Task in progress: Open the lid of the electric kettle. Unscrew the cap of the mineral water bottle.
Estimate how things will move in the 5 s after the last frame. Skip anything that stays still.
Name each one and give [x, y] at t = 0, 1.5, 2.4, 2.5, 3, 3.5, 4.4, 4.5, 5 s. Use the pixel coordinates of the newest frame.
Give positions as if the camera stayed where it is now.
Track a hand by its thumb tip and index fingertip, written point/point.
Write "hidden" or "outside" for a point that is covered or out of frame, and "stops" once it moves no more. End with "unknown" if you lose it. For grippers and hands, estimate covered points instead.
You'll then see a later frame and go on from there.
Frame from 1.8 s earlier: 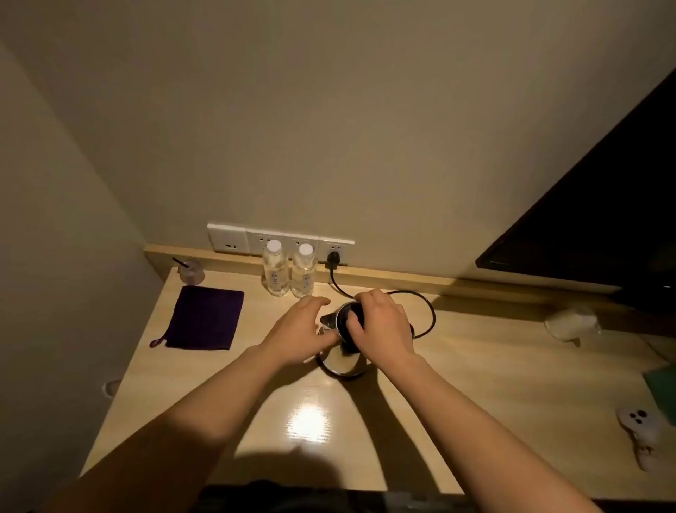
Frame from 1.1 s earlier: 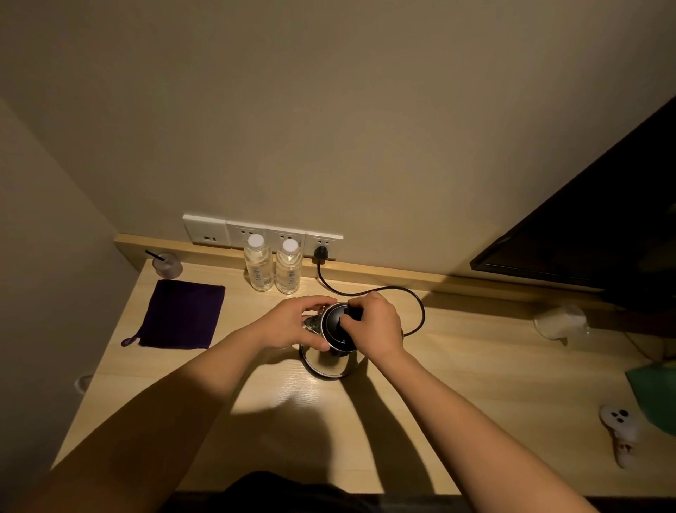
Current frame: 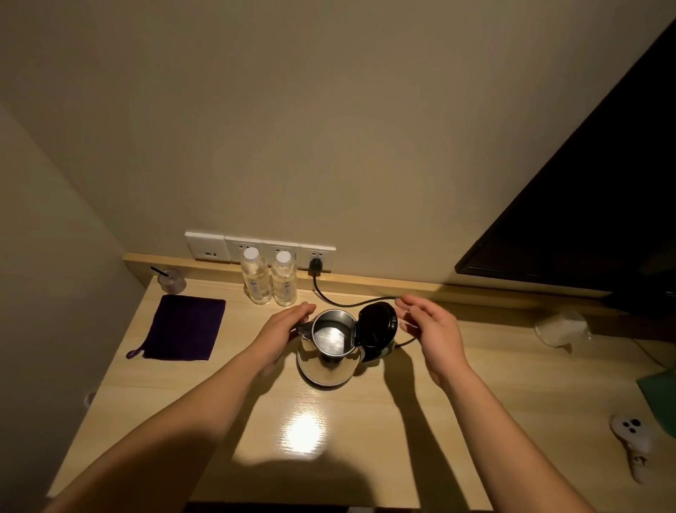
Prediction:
clear plastic water bottle: [256, 278] [233, 297] [248, 327] [247, 325] [250, 328] [253, 327] [257, 338] stops
white bottle cap: [251, 254] [230, 271] [238, 309] [240, 308] [239, 307] [242, 300] [240, 330] stops
left hand: [307, 307]/[318, 311] [234, 277]/[227, 269] [235, 315]/[257, 301] [236, 307]/[256, 302] [245, 335]/[267, 285] [241, 309]/[253, 295] [240, 337]/[243, 320] [240, 338]/[242, 315] [261, 368]/[258, 316]
right hand: [412, 309]/[401, 296] [218, 304]/[234, 280] [223, 330]/[248, 305] [223, 328]/[247, 304] [224, 336]/[253, 309] [229, 332]/[253, 312] [232, 339]/[256, 323] [233, 340]/[258, 323] [231, 339]/[262, 321]

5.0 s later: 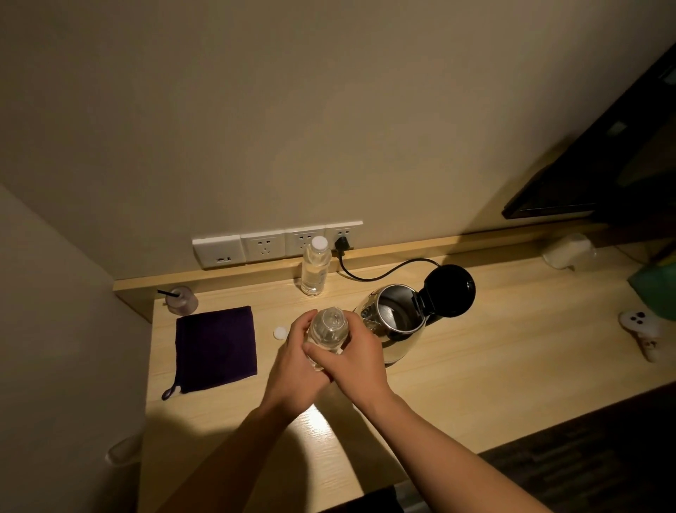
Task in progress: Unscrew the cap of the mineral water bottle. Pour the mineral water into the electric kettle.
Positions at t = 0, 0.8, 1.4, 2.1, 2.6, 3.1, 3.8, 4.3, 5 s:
clear plastic water bottle: [325, 334] [348, 334] [353, 339] [347, 343] [355, 340] [342, 338] [344, 338] [340, 335] [338, 332]
left hand: [342, 367]/[317, 313] [370, 354]/[351, 317] [374, 362]/[359, 328] [371, 358]/[361, 328] [385, 355]/[367, 336] [359, 350]/[359, 339] [371, 353]/[357, 341] [360, 347]/[359, 340] [372, 344]/[347, 336]
right hand: [306, 346]/[327, 317] [390, 399]/[410, 361] [381, 379]/[415, 347] stops

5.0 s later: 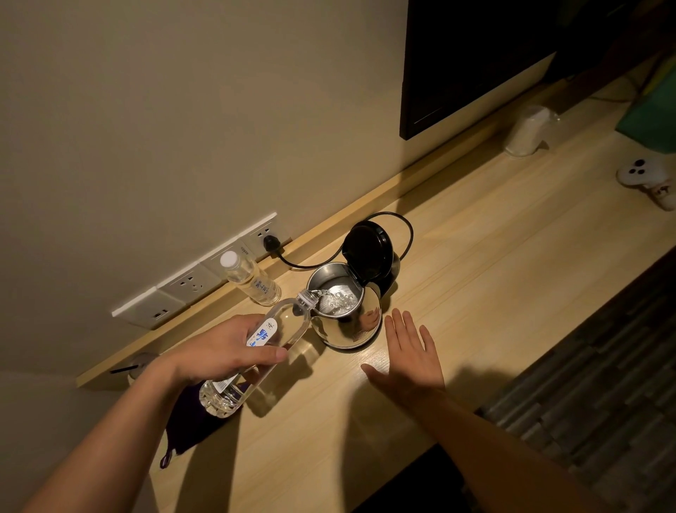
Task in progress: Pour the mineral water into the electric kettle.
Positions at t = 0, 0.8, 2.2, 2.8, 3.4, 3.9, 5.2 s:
clear plastic water bottle: [257, 352] [254, 351] [250, 349] [249, 348] [248, 347] [247, 346] [241, 342]
left hand: [290, 353]/[281, 347] [287, 352]/[277, 347] [283, 351]/[274, 350] [284, 349]/[275, 348] [283, 350]/[271, 349] [281, 348]/[272, 345] [279, 342]/[263, 341]

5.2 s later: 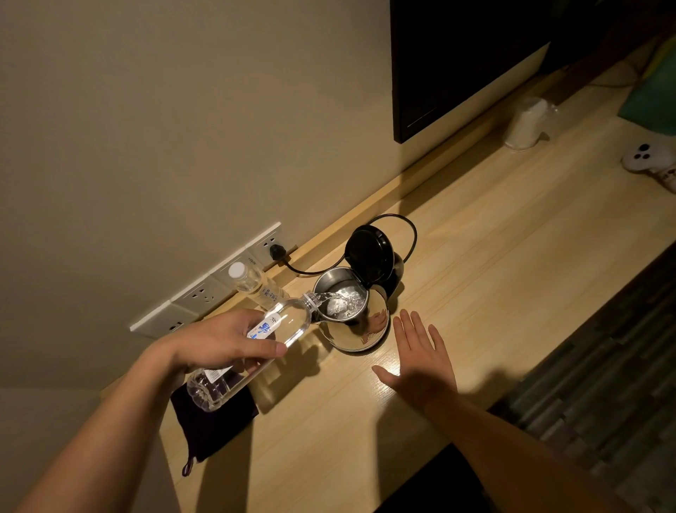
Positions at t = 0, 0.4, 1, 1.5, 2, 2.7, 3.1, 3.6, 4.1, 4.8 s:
clear plastic water bottle: [251, 349] [250, 345] [243, 342] [240, 339] [239, 332] [247, 315] [256, 307] [273, 296] [281, 290] [265, 352]
left hand: [287, 347]/[273, 348] [284, 344]/[273, 345] [281, 338]/[268, 339] [281, 335]/[268, 338] [280, 329]/[261, 332] [288, 317]/[269, 317] [295, 316]/[275, 313] [305, 313]/[272, 305] [308, 312]/[277, 298] [287, 349]/[278, 339]
right hand: [375, 365]/[400, 321] [375, 364]/[399, 319] [375, 365]/[399, 321] [375, 365]/[400, 322] [375, 366]/[400, 323] [376, 367]/[401, 324] [377, 366]/[401, 323] [377, 366]/[401, 323] [377, 368]/[399, 325] [376, 358]/[393, 344]

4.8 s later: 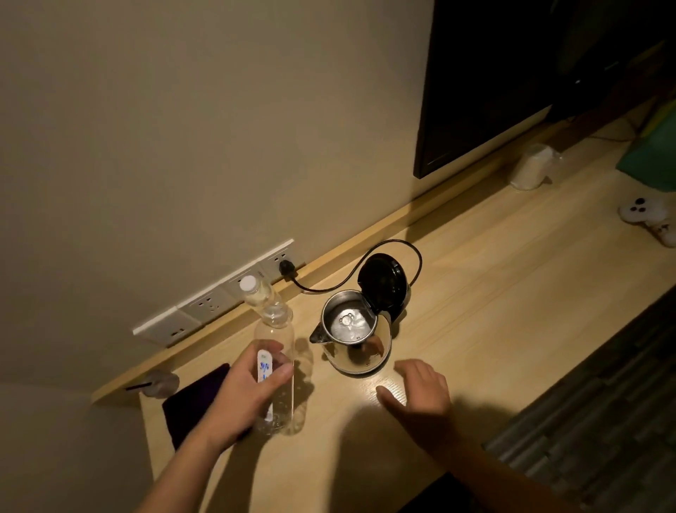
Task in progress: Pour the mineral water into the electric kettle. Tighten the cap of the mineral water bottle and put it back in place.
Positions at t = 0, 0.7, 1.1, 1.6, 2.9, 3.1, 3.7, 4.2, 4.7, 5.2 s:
clear plastic water bottle: [274, 369] [264, 396] [289, 390] [289, 391] [267, 394] [265, 391] [263, 389] [241, 415] [224, 367] [220, 328]
white bottle cap: hidden hidden [255, 379] [232, 364] [199, 350] [197, 348] [191, 351] [185, 362] [201, 332] [203, 310]
left hand: [297, 368]/[286, 356] [282, 414]/[254, 376] [263, 379]/[249, 354] [242, 366]/[229, 361] [193, 350]/[197, 314] [218, 338]/[201, 345] [208, 340]/[188, 356] [194, 362]/[186, 363] [223, 393]/[201, 344] [233, 340]/[211, 317]
right hand: [379, 383]/[394, 369] [248, 393]/[256, 365] [271, 387]/[283, 361] [269, 389]/[281, 361] [233, 387]/[234, 353] [230, 385]/[229, 350] [224, 388]/[224, 343] [220, 403]/[194, 375] [212, 366]/[197, 326] [190, 312]/[191, 303]

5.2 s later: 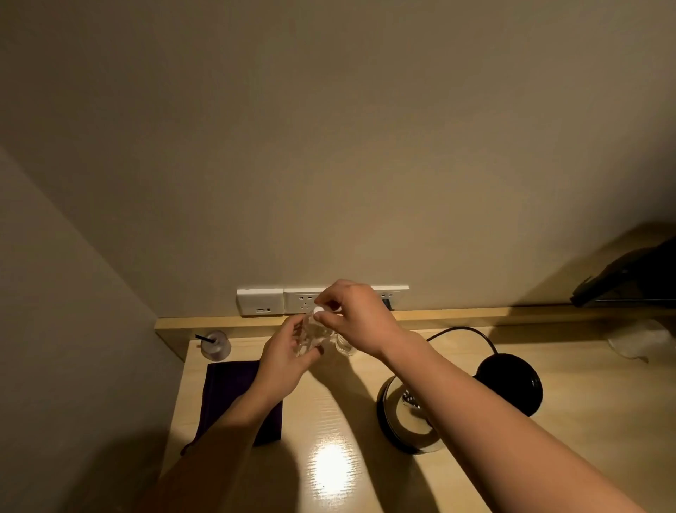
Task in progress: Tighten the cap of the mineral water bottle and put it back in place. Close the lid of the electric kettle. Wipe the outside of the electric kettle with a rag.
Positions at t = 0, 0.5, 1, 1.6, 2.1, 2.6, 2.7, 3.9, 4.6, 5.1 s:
black electric kettle lid: [511, 383] [511, 383] [511, 383] [511, 383] [462, 396] [443, 398] [442, 398] [454, 393] stops
purple rag: [238, 398] [238, 398] [238, 398] [238, 398] [238, 398] [238, 398] [238, 398] [248, 401] [244, 403] [338, 381]
left hand: [323, 352]/[315, 319] [319, 348]/[310, 317] [307, 372]/[285, 336] [440, 447]/[421, 367] [433, 438]/[421, 370] [422, 436]/[415, 373] [422, 436]/[417, 373] [226, 404]/[197, 414] [225, 399]/[226, 394] [319, 372]/[341, 365]
right hand: [316, 311]/[316, 301] [314, 311]/[310, 296] [355, 305]/[356, 283] [540, 431]/[528, 353] [465, 424]/[446, 359] [442, 424]/[422, 363] [442, 422]/[420, 362] [281, 396]/[296, 398] [262, 387]/[266, 386] [371, 361]/[350, 340]

